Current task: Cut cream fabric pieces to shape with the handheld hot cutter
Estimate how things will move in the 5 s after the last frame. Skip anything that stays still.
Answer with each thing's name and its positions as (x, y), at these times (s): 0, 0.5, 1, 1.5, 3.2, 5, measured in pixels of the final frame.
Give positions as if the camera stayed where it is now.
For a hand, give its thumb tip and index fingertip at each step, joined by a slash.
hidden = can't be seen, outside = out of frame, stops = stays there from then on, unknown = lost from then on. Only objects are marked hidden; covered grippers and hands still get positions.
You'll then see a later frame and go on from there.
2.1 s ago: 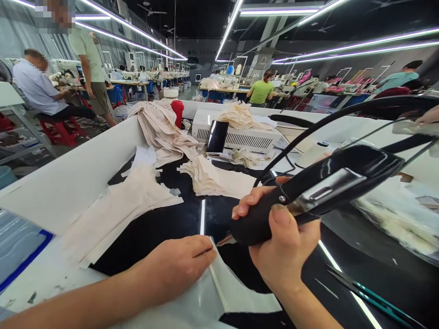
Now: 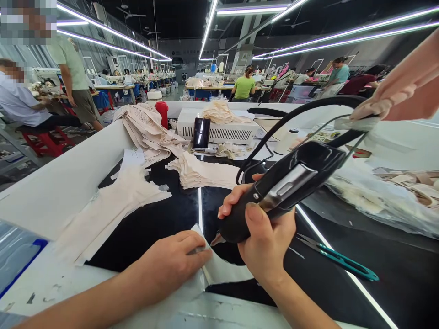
black handheld hot cutter: (281, 190) (297, 192) (336, 202) (380, 229) (317, 206) (341, 190)
teal thread snips: (340, 259) (340, 259) (340, 259) (340, 259) (340, 259) (319, 306)
cream fabric piece: (209, 270) (210, 270) (209, 269) (193, 247) (193, 246) hidden
left hand: (200, 257)/(210, 258) (199, 257)/(210, 259) (198, 257)/(210, 257) (217, 275)/(231, 271) (215, 270)/(224, 268) unknown
right hand: (244, 198)/(254, 186) (252, 201)/(262, 191) (281, 211)/(286, 192) (310, 235)/(317, 209) (271, 214)/(277, 199) (325, 312)/(303, 310)

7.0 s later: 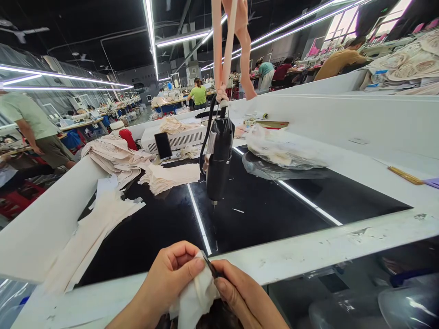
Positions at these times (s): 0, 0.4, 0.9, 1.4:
left hand: (209, 257)/(202, 264) (211, 259)/(204, 267) (211, 264)/(204, 271) (212, 266)/(206, 272)

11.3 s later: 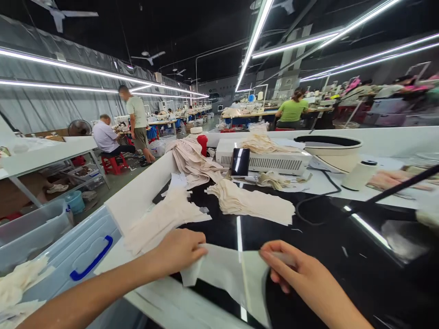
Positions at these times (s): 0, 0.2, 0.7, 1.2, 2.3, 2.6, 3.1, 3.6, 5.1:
black handheld hot cutter: (422, 270) (422, 270) (422, 270) outside (423, 282) (430, 285) (428, 285) (426, 285) outside
cream fabric piece: (233, 274) (230, 263) (219, 257) (217, 255) (214, 256) stops
left hand: (202, 248)/(199, 252) (204, 241)/(210, 245) (247, 285)/(254, 279) (269, 322)/(265, 308) (277, 307)/(280, 319) (277, 307)/(279, 318) (274, 294)/(275, 303) (270, 300)/(277, 311) (269, 310)/(275, 314)
right hand: (257, 247)/(258, 259) (264, 240)/(255, 237) (297, 288)/(262, 271) (402, 248)/outside (351, 259)/(344, 234) (349, 261)/(345, 235) (344, 261)/(343, 236) (339, 264)/(342, 232) (331, 256)/(341, 234)

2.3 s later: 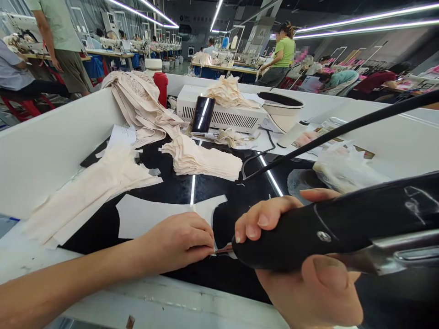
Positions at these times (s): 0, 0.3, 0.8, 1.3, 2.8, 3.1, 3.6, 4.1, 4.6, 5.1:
black handheld hot cutter: (343, 228) (349, 230) (348, 230) (345, 230) (366, 223) (367, 223) outside (398, 211) (408, 214) (409, 218)
cream fabric piece: (163, 216) (164, 215) (162, 215) (163, 215) (161, 215) (161, 215) (167, 222) (161, 226) (160, 224) (157, 223)
left hand: (213, 248)/(214, 255) (213, 248)/(213, 255) (213, 238)/(212, 245) (209, 244)/(213, 250) (207, 252)/(211, 252) (206, 251)/(209, 252) (207, 275)/(207, 271) (222, 251)/(228, 249) (224, 252)/(225, 243) (225, 253)/(226, 244)
right hand: (336, 248)/(308, 197) (328, 247)/(308, 197) (317, 245)/(306, 199) (308, 246)/(308, 195) (295, 233)/(304, 197) (300, 237)/(303, 197) (349, 218)/(351, 187) (334, 212)/(338, 188) (340, 217)/(339, 192) (339, 217)/(341, 192)

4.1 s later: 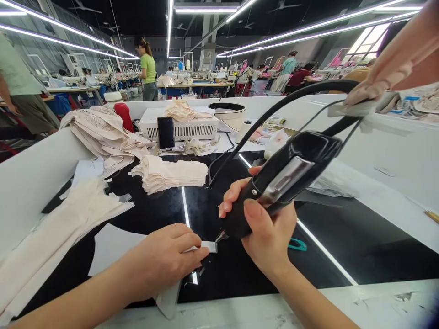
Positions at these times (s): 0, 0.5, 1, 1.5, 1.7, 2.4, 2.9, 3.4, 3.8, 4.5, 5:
black handheld hot cutter: (281, 183) (285, 183) (286, 186) (284, 191) (283, 189) (258, 176) (274, 177) (276, 187) (270, 190) (294, 201) (299, 212)
left hand: (200, 257)/(206, 253) (204, 257)/(206, 247) (206, 258)/(207, 249) (198, 258)/(202, 252) (191, 257)/(195, 252) (188, 251)/(195, 253) (185, 252)/(195, 256) (184, 255)/(195, 258) (185, 256)/(194, 258) (178, 262)/(192, 258) (167, 265)/(186, 264)
right hand: (243, 195)/(251, 175) (246, 198)/(252, 178) (246, 198)/(252, 177) (242, 207)/(250, 181) (241, 206)/(250, 180) (222, 193)/(233, 170) (231, 192)/(242, 172) (235, 202)/(243, 178) (229, 204)/(240, 180) (237, 219)/(253, 191) (233, 231)/(251, 201)

